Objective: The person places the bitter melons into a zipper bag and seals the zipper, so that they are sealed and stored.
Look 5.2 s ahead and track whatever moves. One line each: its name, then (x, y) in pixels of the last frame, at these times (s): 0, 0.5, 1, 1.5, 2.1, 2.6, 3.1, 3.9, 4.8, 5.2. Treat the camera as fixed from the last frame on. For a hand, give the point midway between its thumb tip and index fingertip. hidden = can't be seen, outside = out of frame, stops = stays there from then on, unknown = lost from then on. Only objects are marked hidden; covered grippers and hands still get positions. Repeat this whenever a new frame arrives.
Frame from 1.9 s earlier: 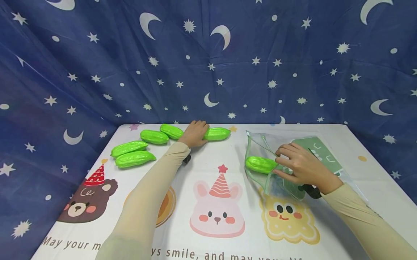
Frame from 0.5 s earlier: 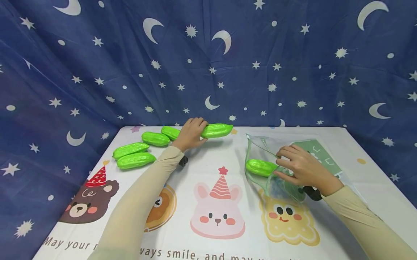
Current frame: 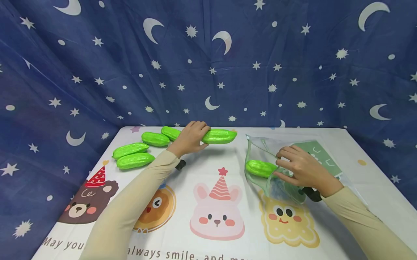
green bitter melon: (218, 136) (225, 146) (225, 152) (224, 159) (230, 161) (239, 160) (239, 158) (239, 159) (247, 163) (253, 166)
green bitter melon: (262, 169) (262, 169) (262, 169) (262, 169) (262, 169) (270, 167) (270, 166) (268, 168) (274, 168) (281, 173)
left hand: (208, 137) (213, 145) (214, 150) (214, 155) (221, 156) (229, 155) (229, 154) (230, 154) (240, 158) (246, 161)

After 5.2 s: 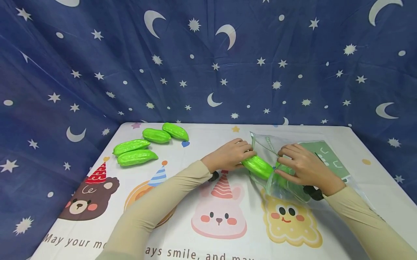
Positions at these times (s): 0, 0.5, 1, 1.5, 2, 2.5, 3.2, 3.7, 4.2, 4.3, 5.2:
green bitter melon: (257, 165) (263, 163) (263, 165) stops
left hand: (249, 160) (254, 157) (256, 156) (258, 158) (254, 157) (242, 153) (211, 146) (191, 143) (174, 143) (171, 143) (157, 147)

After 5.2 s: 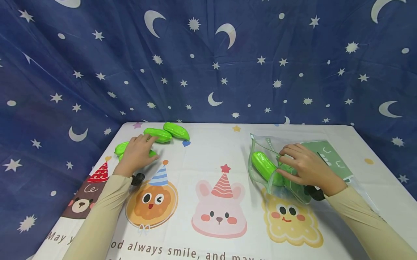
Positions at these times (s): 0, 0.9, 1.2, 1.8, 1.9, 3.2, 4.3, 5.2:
left hand: (158, 147) (145, 152) (140, 153) (131, 156) (130, 156) (127, 160) (131, 159) (133, 159)

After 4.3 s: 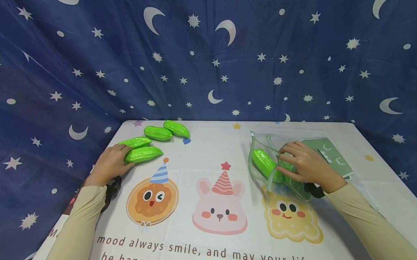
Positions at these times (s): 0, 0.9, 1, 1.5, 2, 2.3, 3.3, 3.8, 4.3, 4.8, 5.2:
green bitter melon: (143, 155) (144, 154) (144, 154) (150, 152) (160, 150) (169, 150) (196, 150) (211, 153) (223, 155) (232, 156) (236, 157)
left hand: (132, 157) (133, 157) (134, 157) (139, 155) (149, 152) (160, 152) (186, 152) (201, 155) (213, 156) (221, 157) (226, 157)

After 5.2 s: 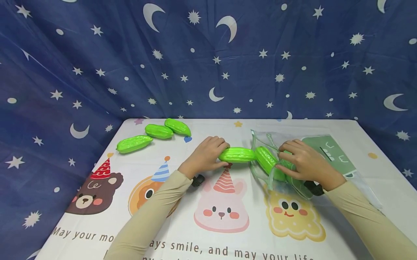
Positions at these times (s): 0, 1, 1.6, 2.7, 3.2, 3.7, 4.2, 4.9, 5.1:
clear zipper bag with green print: (305, 162) (306, 163) (306, 162) (301, 161) stops
green bitter melon: (237, 155) (245, 157) (249, 158) (252, 162) (256, 164) (257, 159) (259, 163) (264, 165) (264, 166)
left hand: (227, 156) (236, 157) (241, 158) (246, 161) (250, 163) (248, 154) (249, 155) (249, 158) (248, 159)
right hand: (276, 163) (275, 163) (275, 161) (268, 160) stops

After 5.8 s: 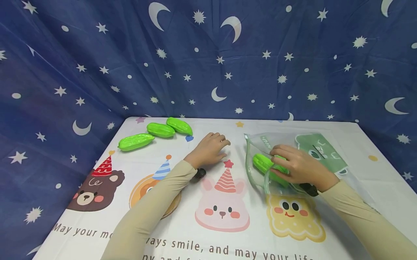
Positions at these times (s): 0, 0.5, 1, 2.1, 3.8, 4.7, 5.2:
green bitter melon: (161, 130) (161, 130) (161, 130) (162, 130) (167, 132) (168, 133) (170, 134)
left hand: (227, 150) (211, 141) (189, 131) (158, 128) (159, 131) stops

